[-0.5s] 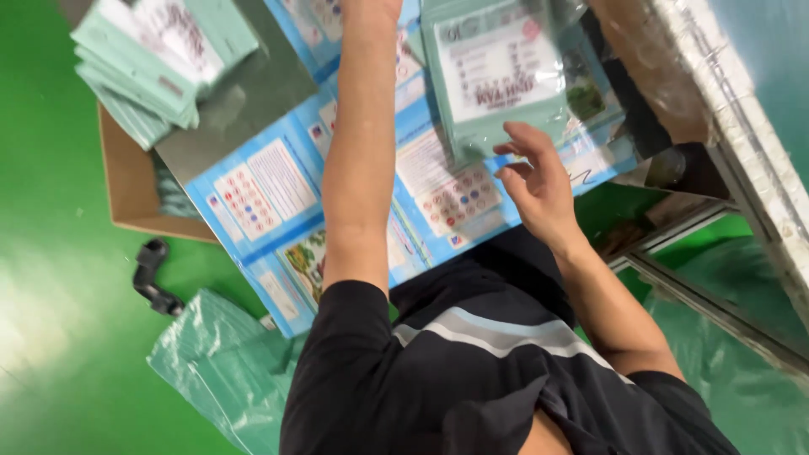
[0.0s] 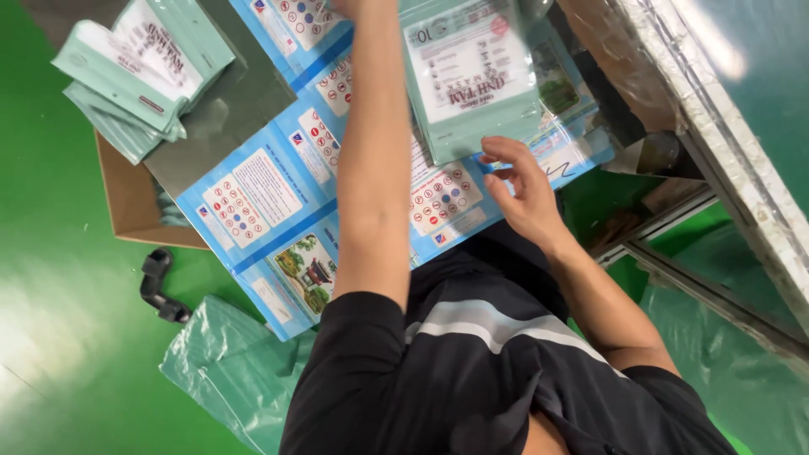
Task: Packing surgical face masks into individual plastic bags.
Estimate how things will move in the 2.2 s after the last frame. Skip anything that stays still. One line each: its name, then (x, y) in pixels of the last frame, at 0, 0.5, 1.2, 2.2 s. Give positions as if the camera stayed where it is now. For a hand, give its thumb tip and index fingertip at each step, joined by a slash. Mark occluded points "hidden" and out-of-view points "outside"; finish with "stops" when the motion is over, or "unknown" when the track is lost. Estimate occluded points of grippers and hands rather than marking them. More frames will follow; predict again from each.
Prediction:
stack of blue face masks: hidden (382, 204) (368, 184) (455, 167)
green printed plastic bag: (470, 73) (470, 73) (465, 158) (482, 132)
right hand: (488, 180)/(486, 147) (387, 231)/(393, 158) (513, 150)/(501, 137) (487, 151)/(496, 149)

